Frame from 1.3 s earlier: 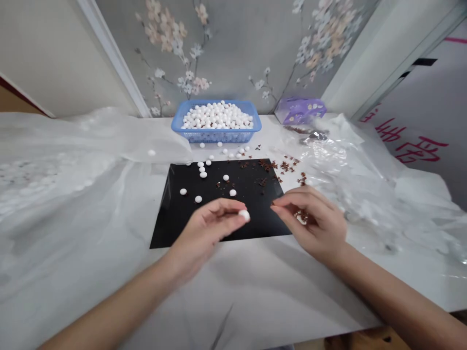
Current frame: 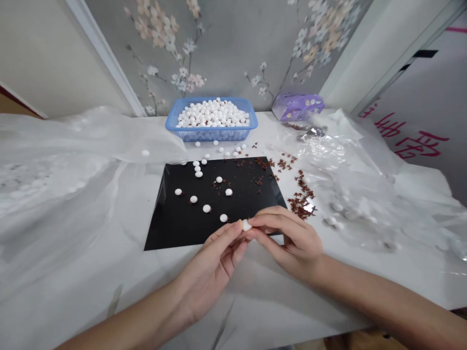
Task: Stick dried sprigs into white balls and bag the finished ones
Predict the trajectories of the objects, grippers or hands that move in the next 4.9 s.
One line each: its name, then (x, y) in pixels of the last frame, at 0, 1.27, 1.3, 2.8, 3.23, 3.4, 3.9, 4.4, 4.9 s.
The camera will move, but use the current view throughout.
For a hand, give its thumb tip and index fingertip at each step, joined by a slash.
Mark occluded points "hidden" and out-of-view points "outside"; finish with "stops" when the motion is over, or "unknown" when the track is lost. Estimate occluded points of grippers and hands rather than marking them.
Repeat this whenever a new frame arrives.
white ball: (247, 225) (268, 208) (267, 207) (254, 197) stops
white ball: hidden hidden hidden (212, 191) (257, 221) (268, 224) (256, 209) (251, 204) (251, 205)
dried brown sprig: hidden hidden hidden hidden hidden (287, 164) (261, 185) (262, 195) (255, 199)
left hand: (242, 223)/(246, 225) (156, 160)/(158, 159) (155, 159)/(157, 158) (211, 194)/(212, 188) (258, 221)/(256, 221) (271, 222)/(270, 222) (257, 208)/(258, 204) (250, 205)/(252, 202) (250, 205)/(252, 202)
right hand: (253, 230)/(249, 227) (271, 213)/(273, 210) (271, 213)/(273, 209) (297, 176)/(292, 173) (297, 174)/(291, 180) (294, 166)/(287, 170) (265, 189)/(257, 187) (264, 191)/(262, 199) (260, 196)/(258, 208)

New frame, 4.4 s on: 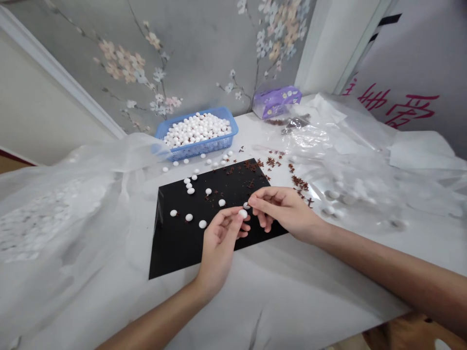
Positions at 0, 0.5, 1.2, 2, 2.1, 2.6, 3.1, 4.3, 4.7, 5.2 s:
white ball: (243, 214) (243, 215) (245, 217) (229, 204) (224, 204) (224, 208) stops
white ball: (165, 169) (165, 169) (165, 169) (165, 169) (165, 169) (164, 172) (198, 193) (235, 232) (239, 240) (210, 205)
dried brown sprig: hidden hidden hidden hidden hidden (268, 175) (255, 187) (238, 227) hidden hidden
left hand: (242, 215)/(244, 211) (241, 216)/(245, 211) (244, 218)/(247, 212) (229, 206)/(230, 204) (225, 206)/(228, 204) (169, 172)/(171, 164) (200, 195)/(197, 192) (237, 240)/(237, 231) (240, 246)/(241, 240) (211, 210)/(212, 205)
right hand: (248, 201)/(251, 208) (246, 205)/(249, 217) (245, 213)/(253, 210) (270, 175)/(274, 173) (269, 179)/(270, 177) (272, 175)/(271, 178) (257, 186)/(260, 190) (238, 233)/(247, 232) (240, 240)/(249, 234) (274, 174)/(267, 171)

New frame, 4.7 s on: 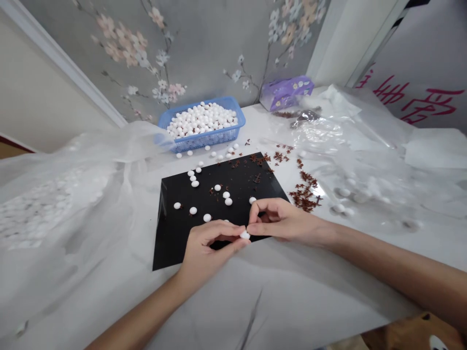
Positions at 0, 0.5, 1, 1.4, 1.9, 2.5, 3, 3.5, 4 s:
white ball: (245, 235) (215, 199) (212, 201) stops
white ball: (195, 184) (195, 184) (195, 184) (195, 183) (194, 180) (252, 226) stops
dried brown sprig: hidden hidden hidden (269, 170) (259, 176) (253, 217) (250, 217) (249, 220) hidden
left hand: (246, 241)/(247, 234) (215, 204)/(217, 198) (213, 208)/(210, 197) (194, 190)/(195, 185) (197, 185)/(195, 179) (252, 233)/(250, 224) stops
right hand: (247, 235)/(255, 229) (282, 168)/(274, 166) (277, 170)/(273, 172) (278, 175)/(270, 172) (275, 180)/(263, 177) (266, 222)/(273, 228) (264, 229)/(270, 232) (256, 232)/(267, 236) (255, 231)/(269, 237)

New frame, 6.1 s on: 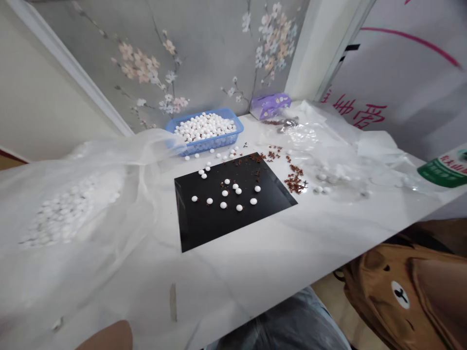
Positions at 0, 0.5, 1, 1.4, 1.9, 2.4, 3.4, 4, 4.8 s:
white ball: (227, 182) (227, 182) (227, 182) (225, 178) (231, 171) (269, 205) (264, 199) (240, 183) (242, 186)
dried brown sprig: hidden hidden hidden hidden hidden hidden (292, 163) (247, 182) hidden

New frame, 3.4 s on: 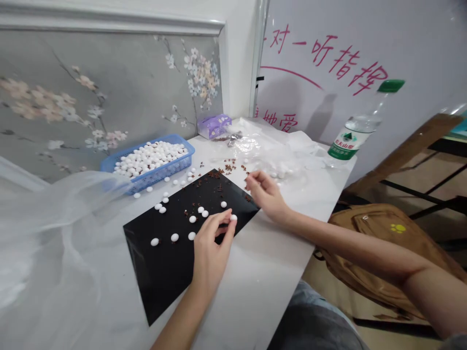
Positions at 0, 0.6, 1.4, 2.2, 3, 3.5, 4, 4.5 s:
white ball: (233, 218) (205, 210) (207, 212) (184, 211) (172, 220) stops
white ball: (162, 209) (162, 209) (162, 209) hidden (163, 213) (165, 216) (212, 215) (214, 217)
dried brown sprig: (247, 175) (209, 206) hidden hidden hidden hidden hidden hidden
dried brown sprig: hidden hidden hidden hidden hidden (234, 185) (222, 186) (217, 203)
left hand: (233, 222)/(234, 214) (206, 216)/(203, 207) (209, 219)/(205, 212) (186, 214)/(186, 212) (160, 219)/(163, 215) (166, 219)/(168, 215) (214, 217)/(213, 212) (219, 219)/(215, 215)
right hand: (250, 178)/(252, 185) (211, 203)/(215, 209) (209, 205)/(216, 210) (239, 183)/(238, 180) (248, 187)/(242, 188) (241, 184)/(235, 185) (226, 189)/(225, 187) (219, 202)/(218, 201)

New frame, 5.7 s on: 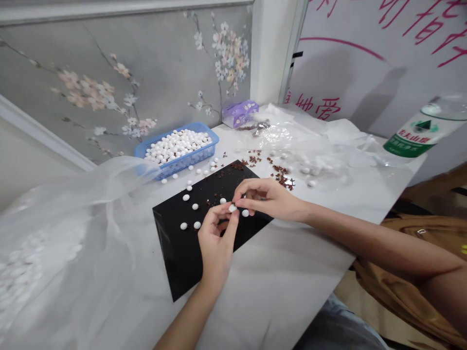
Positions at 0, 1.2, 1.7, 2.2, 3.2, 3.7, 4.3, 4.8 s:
white ball: (233, 208) (235, 208) (231, 207) (232, 208) (233, 209) (226, 201) (190, 222) (190, 221)
left hand: (237, 211)/(233, 206) (238, 211)/(235, 209) (233, 210)/(231, 208) (235, 210)/(233, 209) (235, 211)/(233, 211) (229, 202)/(225, 203) (194, 223)/(189, 227) (196, 207)/(194, 198)
right hand: (237, 204)/(236, 204) (239, 201)/(236, 205) (239, 213)/(232, 206) (237, 213)/(233, 208) (236, 217)/(237, 211) (244, 197)/(241, 184) (271, 178)/(269, 176) (268, 175)/(267, 174)

